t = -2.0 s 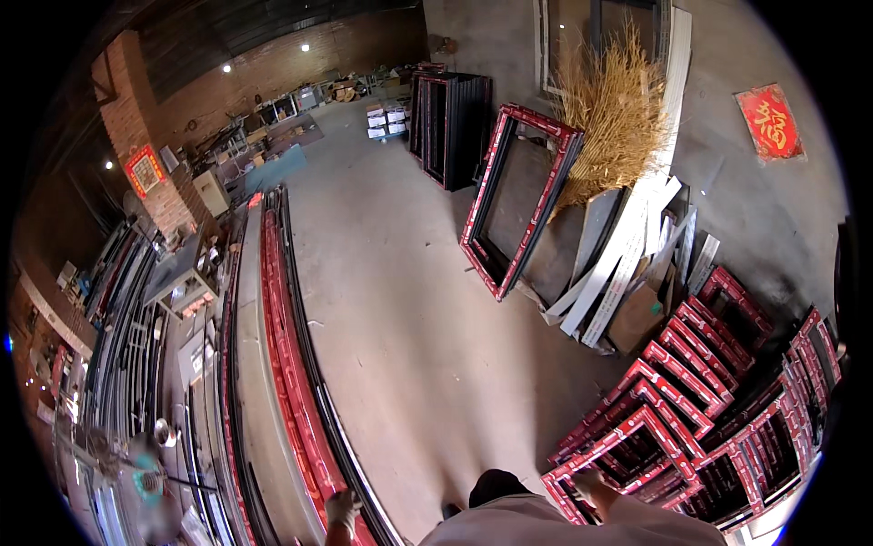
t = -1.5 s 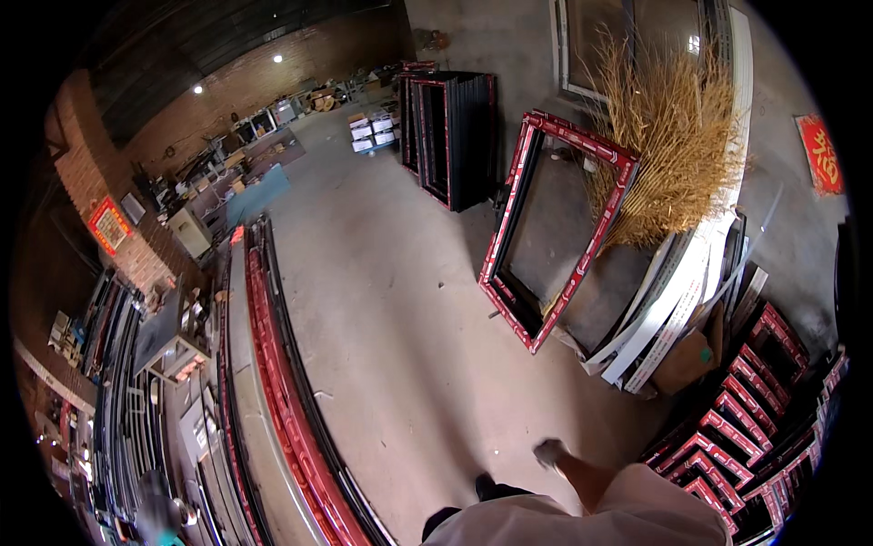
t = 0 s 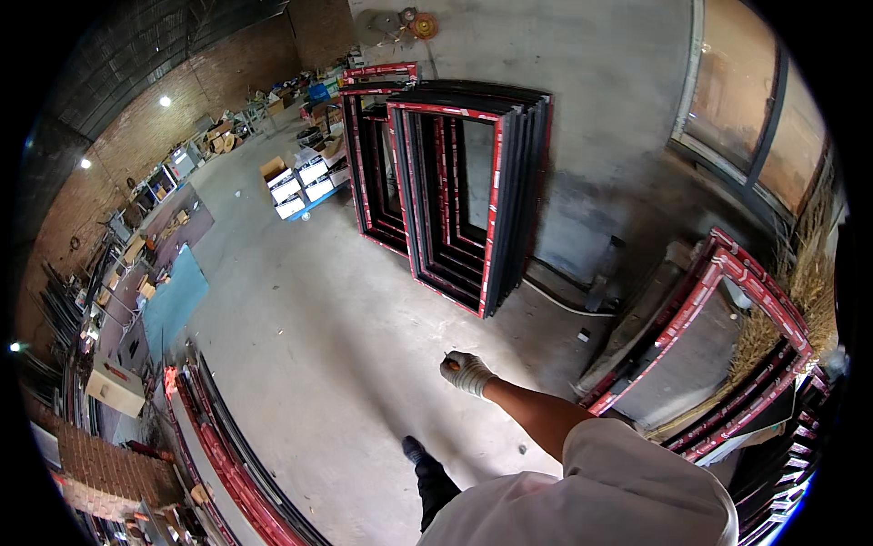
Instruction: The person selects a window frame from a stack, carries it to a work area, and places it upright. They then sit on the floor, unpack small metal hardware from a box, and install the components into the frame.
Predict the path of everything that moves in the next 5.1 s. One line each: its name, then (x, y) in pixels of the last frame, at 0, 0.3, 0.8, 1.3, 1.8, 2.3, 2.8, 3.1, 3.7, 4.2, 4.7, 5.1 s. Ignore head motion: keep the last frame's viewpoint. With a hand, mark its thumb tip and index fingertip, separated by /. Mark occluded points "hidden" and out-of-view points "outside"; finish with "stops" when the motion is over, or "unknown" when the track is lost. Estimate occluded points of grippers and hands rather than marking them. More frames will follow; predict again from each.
black window frame with red tape: (385, 143) (385, 143) (385, 143) (385, 143) (385, 143) (385, 143) (385, 143) (385, 143) (385, 143) (385, 143) (404, 120) (394, 123)
bunch of smaller black and red window frames: (379, 171) (379, 171) (379, 171) (379, 171) (379, 171) (379, 171) (406, 150) (396, 148) (382, 160) (374, 165) stops
yellow-handled screwdriver: (449, 359) hidden hidden hidden (422, 83) (408, 84) (384, 79) (376, 72) (370, 77) (364, 80) stops
left hand: (412, 519)/(417, 523) (317, 435)/(322, 439) (318, 371)/(320, 376) (305, 300)/(310, 306) (290, 218)/(292, 222) (334, 105)/(335, 102) (363, 81)/(366, 78) (357, 83)/(360, 78) (339, 89)/(343, 81) (363, 61)/(372, 77) (366, 61)/(374, 66) (357, 62)/(365, 68)
right hand: (453, 368)/(457, 369) (477, 359)/(477, 366) (413, 229)/(417, 233) (416, 90)/(421, 84) (419, 88)/(421, 86) (406, 90)/(406, 86) (382, 86)/(384, 82) (374, 78)/(374, 73) (368, 81)/(368, 79) (360, 85)/(359, 83) stops

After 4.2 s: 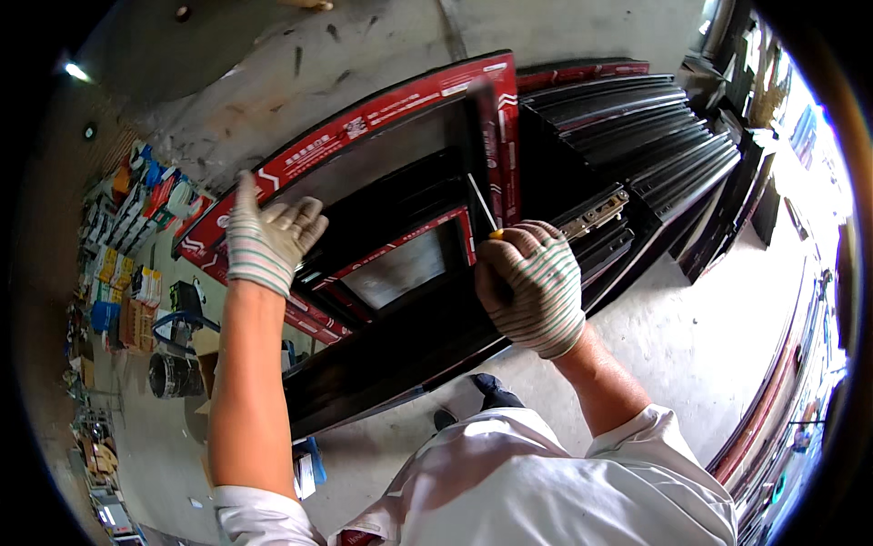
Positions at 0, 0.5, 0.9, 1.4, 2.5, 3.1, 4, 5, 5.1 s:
black window frame with red tape: (382, 218) (373, 229) (367, 257) (312, 302) (254, 448) (260, 478) (307, 516) (282, 465) (278, 470)
bunch of smaller black and red window frames: (436, 341) (434, 341) (433, 355) (421, 345) (453, 316) (440, 296) (420, 356) (397, 456) (397, 456)
yellow-handled screwdriver: (494, 231) (508, 248) (508, 242) (511, 234) (519, 165) (489, 129) (468, 225) hidden hidden
left hand: (245, 170)/(292, 202) (224, 175)/(255, 166) (209, 199)/(235, 197) (134, 320)/(157, 303) outside/(168, 533) outside outside outside outside
right hand: (490, 260)/(492, 255) (507, 278)/(507, 270) (503, 266)/(500, 259) (501, 259)/(499, 249) (510, 197)/(511, 178) (480, 165)/(481, 149) (466, 263)/(460, 234) (312, 333)/(305, 327) (304, 353)/(299, 353)

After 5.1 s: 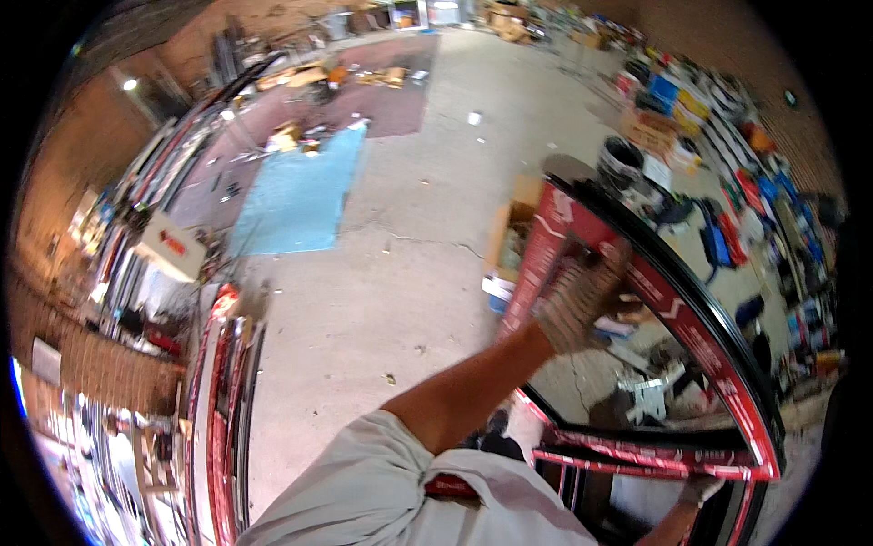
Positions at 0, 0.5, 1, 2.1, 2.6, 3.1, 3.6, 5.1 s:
black window frame with red tape: (638, 348) (637, 340) (578, 273) (232, 65) (242, 56) (241, 57) (234, 44) (214, 55)
left hand: (622, 242)/(635, 248) (604, 212)/(637, 214) (507, 109)/(533, 115) (91, 70)/(90, 77) (164, 51)/(144, 56) (177, 39)/(163, 53) (180, 51)/(172, 58) (172, 56)/(171, 59)
right hand: (732, 463)/(725, 449) (736, 466)/(732, 449) (732, 417)/(722, 396) (505, 95)/(478, 90) (393, 44)/(381, 45) (343, 50)/(347, 48) (316, 22)/(308, 24) (258, 54)/(260, 50)

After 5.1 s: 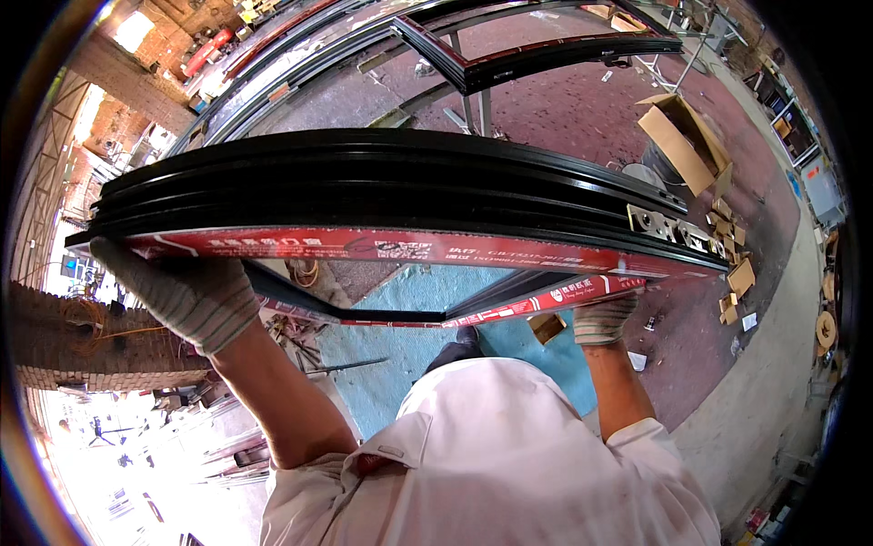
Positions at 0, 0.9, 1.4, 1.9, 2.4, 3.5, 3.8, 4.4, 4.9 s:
black window frame with red tape: (416, 266) (371, 84) (350, 71) (332, 67) (326, 63) (302, 69) (287, 58) (225, 113) (193, 175)
left hand: (105, 248)/(127, 195) (246, 35)/(267, 29) (270, 16)/(289, 10) (274, 3)/outside (283, 0)/outside (271, 16)/(292, 10) (242, 21)/(264, 15) (176, 90)/(197, 97) (134, 180)/(145, 180)
right hand: (581, 269)/(596, 260) (477, 152)/(492, 138) (450, 134)/(459, 126) (396, 116)/(414, 107) (396, 99)/(409, 92) (501, 134)/(500, 139) (495, 122)/(494, 127) (515, 141)/(515, 146) (466, 159)/(467, 164)

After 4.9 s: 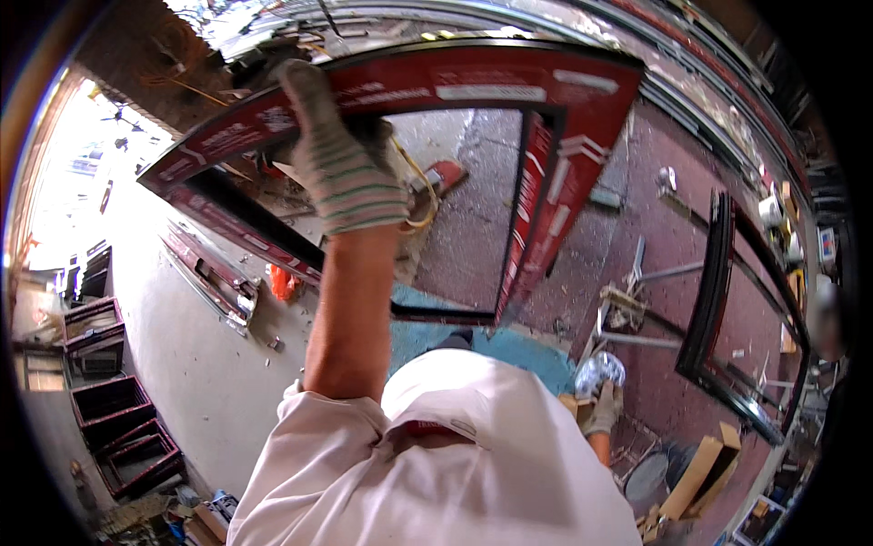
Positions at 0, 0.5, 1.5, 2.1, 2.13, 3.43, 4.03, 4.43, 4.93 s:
black window frame with red tape: (416, 198) (337, 165) (290, 165) (297, 149) (296, 148) (304, 142) stops
left hand: (292, 75)/(321, 74) (223, 91)/(244, 89) (193, 88)/(217, 74) (246, 48)/(268, 52) (248, 46)/(270, 50) (263, 41)/(285, 28) (264, 40)/(279, 30) stops
right hand: (609, 381)/(605, 380) (595, 382)/(592, 382) (599, 381)/(597, 381) (605, 382)/(602, 385) (605, 385)/(601, 387) (588, 403)/(586, 406) stops

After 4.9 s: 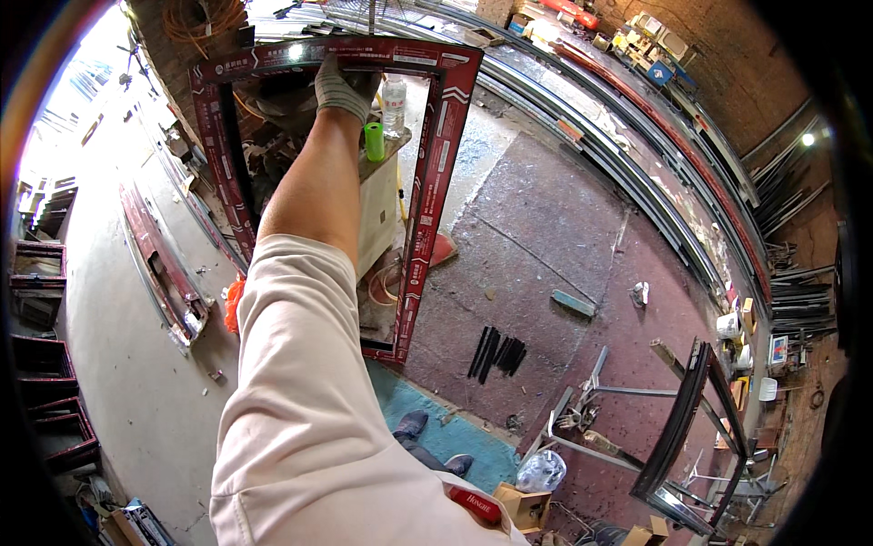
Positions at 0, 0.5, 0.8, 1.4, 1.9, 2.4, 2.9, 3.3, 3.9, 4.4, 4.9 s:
black window frame with red tape: (337, 198) (359, 216) (373, 235) stops
long black window frame with red tape: (696, 440) (696, 440) (696, 440) (696, 440) (696, 440) (694, 464) (687, 454) (689, 446) (669, 457) (658, 452) (639, 439)
left hand: (335, 50)/(352, 43) (337, 111)/(350, 115) (383, 339)/(386, 349) (570, 498)/(567, 493) outside (685, 438)/(694, 412) (670, 417)/(676, 386) (667, 417)/(672, 381) (617, 364)/(625, 328) (572, 357)/(581, 315) (599, 379)/(599, 342)
right hand: (547, 510)/(544, 512) (543, 526)/(541, 528) (525, 531)/(520, 531) (558, 535)/(552, 532) (558, 540)/(555, 537) outside (674, 507)/(654, 511) (678, 499)/(667, 501) (641, 510)/(620, 506) (664, 531)/(652, 531) (665, 526)/(655, 523)

